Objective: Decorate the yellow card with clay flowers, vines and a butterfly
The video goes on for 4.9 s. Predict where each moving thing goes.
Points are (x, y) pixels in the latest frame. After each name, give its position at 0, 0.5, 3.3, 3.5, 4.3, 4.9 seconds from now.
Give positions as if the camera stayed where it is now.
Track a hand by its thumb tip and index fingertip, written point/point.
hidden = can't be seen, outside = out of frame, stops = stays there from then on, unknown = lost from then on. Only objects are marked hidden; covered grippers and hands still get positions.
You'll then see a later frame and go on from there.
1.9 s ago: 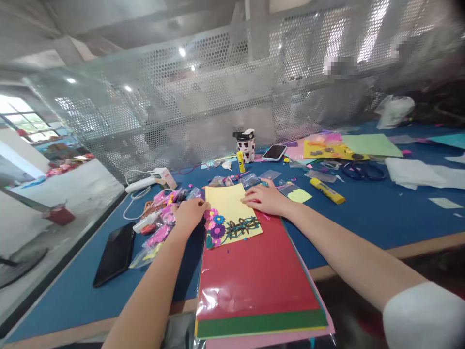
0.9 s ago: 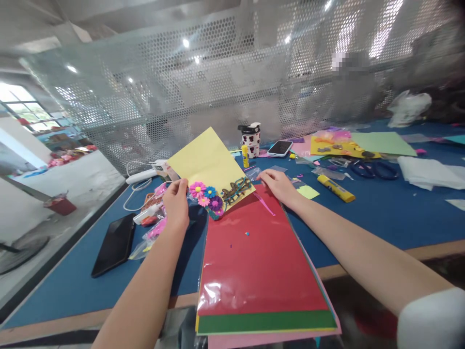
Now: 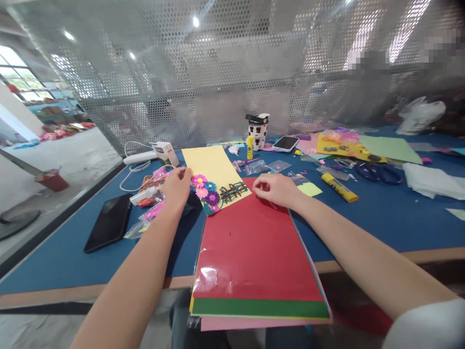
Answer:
yellow card with clay flowers: (215, 176) (217, 177) (226, 195) (225, 195) (230, 197) (244, 209)
left hand: (189, 170)/(191, 171) (191, 170)/(193, 172) (200, 182)/(200, 184) (199, 182)/(200, 185) (203, 183)/(204, 186) (216, 189)/(215, 193)
right hand: (257, 190)/(255, 192) (231, 235)/(227, 236) (259, 183)/(256, 186) (254, 187)/(250, 185) (262, 183)/(256, 182) (259, 173)/(259, 181)

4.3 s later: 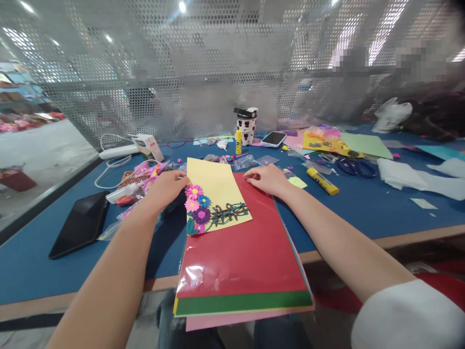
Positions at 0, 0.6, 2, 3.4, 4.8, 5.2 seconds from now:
yellow card with clay flowers: (217, 194) (232, 206) (233, 211) stops
left hand: (187, 180)/(189, 183) (202, 185)/(201, 190) (218, 183)/(225, 173) (198, 187)/(197, 190) (171, 207)/(175, 186) (167, 211)/(149, 193)
right hand: (249, 178)/(243, 178) (245, 169)/(245, 176) (235, 170)/(237, 175) (254, 170)/(249, 164) (299, 208)/(293, 200) (308, 206)/(295, 198)

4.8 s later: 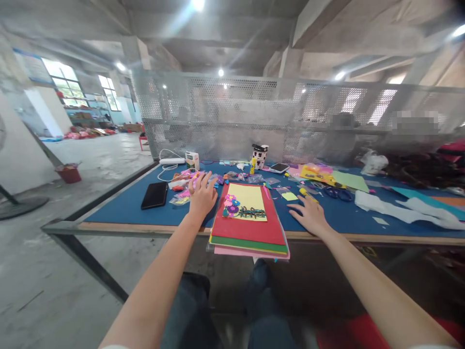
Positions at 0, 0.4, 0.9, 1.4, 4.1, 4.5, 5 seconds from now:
pink sculpting tool: hidden hidden hidden hidden hidden (259, 177) (249, 185)
left hand: (214, 189)/(217, 179) (207, 195)/(199, 183) (207, 197)/(198, 189) (203, 195)/(198, 188) unknown
right hand: (291, 210)/(288, 206) (298, 210)/(290, 205) (293, 209)/(292, 203) (292, 209)/(293, 203) (265, 189)/(262, 185) (256, 176)/(253, 178) (240, 187)/(237, 191)

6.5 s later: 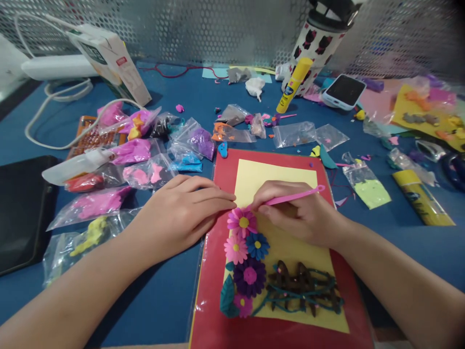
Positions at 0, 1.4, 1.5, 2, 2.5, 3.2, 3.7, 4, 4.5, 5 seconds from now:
pink sculpting tool: (289, 198) (291, 199) (291, 200) (291, 203) (293, 204) (294, 211) (295, 214) (291, 209) (325, 156) (325, 147)
left hand: (217, 211)/(236, 205) (217, 210)/(236, 204) (218, 211)/(236, 204) (219, 210)/(236, 204) (218, 211)/(235, 204) (218, 212)/(235, 205) (218, 211)/(236, 204) (217, 212)/(236, 205) (217, 208)/(231, 203) (208, 187)/(211, 181)
right hand: (261, 209)/(250, 212) (261, 208)/(250, 210) (261, 208)/(249, 211) (260, 210)/(248, 213) (261, 213)/(250, 218) (261, 215)/(252, 220) (262, 217)/(252, 220) (262, 209)/(250, 214) (301, 162)/(285, 172) (304, 154)/(289, 163)

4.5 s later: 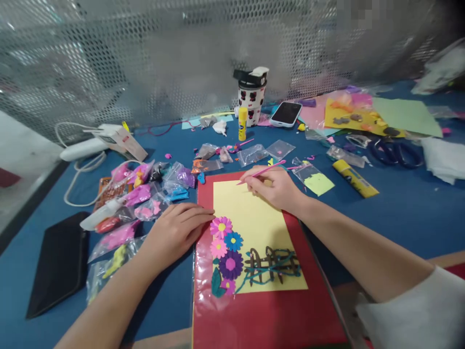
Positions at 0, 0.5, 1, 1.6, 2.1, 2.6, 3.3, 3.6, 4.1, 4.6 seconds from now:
yellow card with clay flowers: (254, 234) (254, 234) (254, 234) (259, 254) (267, 268) stops
pink sculpting tool: (261, 172) (269, 164) (264, 174) (283, 154) (254, 186) (253, 191) (259, 201) (266, 191) (266, 190) (269, 199)
small blue clay piece: hidden hidden hidden hidden hidden hidden (212, 201) (227, 191) (217, 187) (230, 201)
left hand: (204, 224)/(214, 217) (192, 209)/(196, 205) (209, 190)/(201, 198) (221, 211)/(223, 201) (171, 192)/(180, 183) (164, 206)/(167, 193) (219, 200)/(218, 199) (236, 196)/(233, 188) (218, 190)/(223, 184) (230, 205)/(234, 199)
right hand: (246, 179)/(242, 187) (252, 172)/(248, 179) (252, 175)/(246, 179) (274, 149)/(259, 161) (241, 191)/(244, 208) (242, 192)/(245, 208) (240, 198)/(229, 196) (239, 191)/(232, 188) (242, 191)/(238, 197) (248, 192)/(236, 194)

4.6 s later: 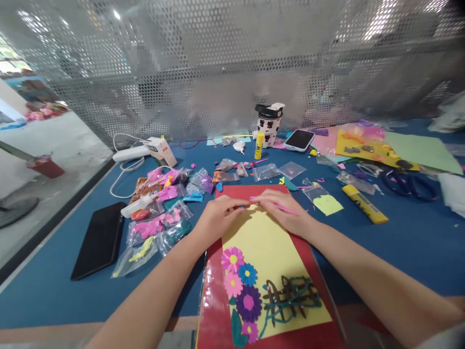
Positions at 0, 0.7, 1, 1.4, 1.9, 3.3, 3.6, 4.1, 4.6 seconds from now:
pink sculpting tool: (280, 207) (264, 203) stops
small blue clay piece: (245, 207) (252, 212) (252, 210) (244, 202) (245, 204) (257, 215) (257, 214) (258, 212) (261, 214)
left hand: (244, 210)/(248, 205) (255, 210)/(252, 218) (252, 209)/(251, 215) (244, 204)/(247, 201) (245, 206)/(248, 198) (261, 212)/(260, 219) stops
right hand: (261, 200)/(250, 202) (254, 213)/(250, 213) (259, 210)/(255, 212) (270, 193)/(261, 190) (262, 206)/(254, 198) (260, 212)/(253, 212) stops

